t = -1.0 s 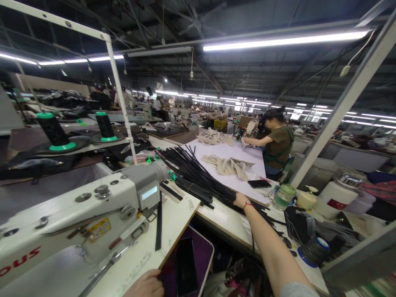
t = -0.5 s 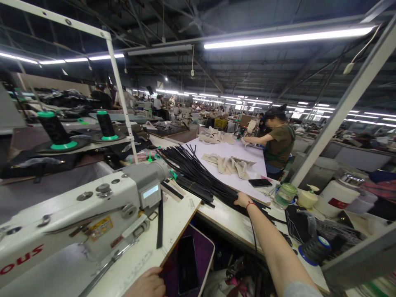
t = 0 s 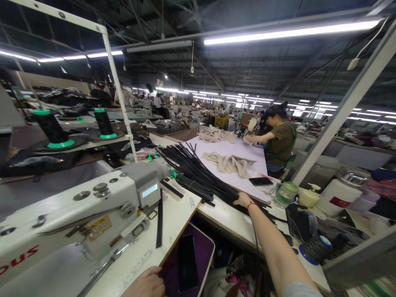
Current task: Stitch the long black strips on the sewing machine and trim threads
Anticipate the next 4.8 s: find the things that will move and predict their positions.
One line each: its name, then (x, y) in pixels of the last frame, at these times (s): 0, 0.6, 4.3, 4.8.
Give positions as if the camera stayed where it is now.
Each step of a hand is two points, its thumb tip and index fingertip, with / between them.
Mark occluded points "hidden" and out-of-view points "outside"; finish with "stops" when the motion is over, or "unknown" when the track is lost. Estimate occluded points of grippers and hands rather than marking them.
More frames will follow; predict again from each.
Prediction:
bunch of long black strips: (210, 181) (212, 180) (133, 240) (133, 240)
right hand: (234, 200)/(236, 199) (235, 192)/(237, 192) unknown

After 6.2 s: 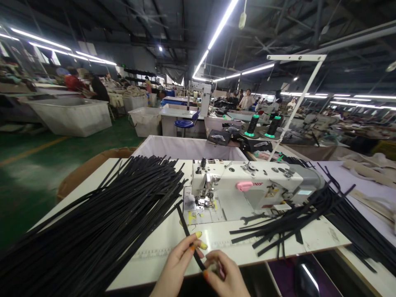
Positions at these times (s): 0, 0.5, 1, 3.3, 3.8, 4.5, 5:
long black strip: (196, 254) (201, 239) (199, 239) (198, 210) stops
long black strip: hidden (194, 162) (194, 162) hidden hidden (171, 191) (170, 191)
thread snips: (215, 268) (213, 258) (212, 250) hidden hidden (184, 221) (189, 209)
left hand: (194, 243)/(199, 235) (190, 223)/(198, 214) (191, 220)/(198, 211) unknown

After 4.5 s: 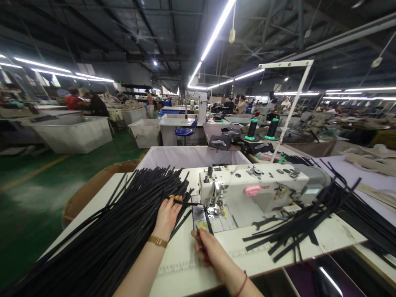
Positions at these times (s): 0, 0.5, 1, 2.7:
long black strip: (181, 202) (179, 202) (173, 213) (144, 262)
thread snips: (197, 232) (199, 219) (199, 219) hidden
left hand: (175, 198)/(173, 199) (172, 200)/(172, 199) (164, 198)/(163, 199) (136, 281)/(129, 265)
right hand: (200, 227)/(195, 235) (199, 206)/(197, 212) (198, 212)/(196, 218) unknown

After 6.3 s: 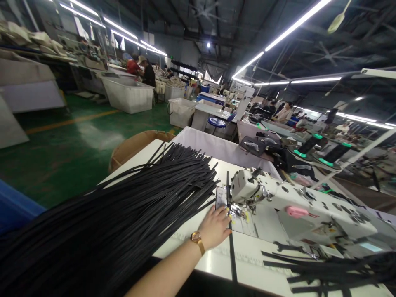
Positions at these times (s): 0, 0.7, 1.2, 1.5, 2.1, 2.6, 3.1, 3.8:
long black strip: (232, 252) (239, 260) (242, 260) (245, 258) (246, 257) (238, 248) (243, 252) (244, 247)
thread snips: hidden hidden hidden (262, 262) (246, 229) hidden hidden (237, 226)
left hand: (234, 231)/(233, 218) (231, 232)/(236, 222) (228, 229)/(236, 224) (228, 228)/(236, 224) (226, 224)/(235, 220) (228, 219)/(230, 214) (228, 226)/(237, 222) (224, 236)/(219, 226)

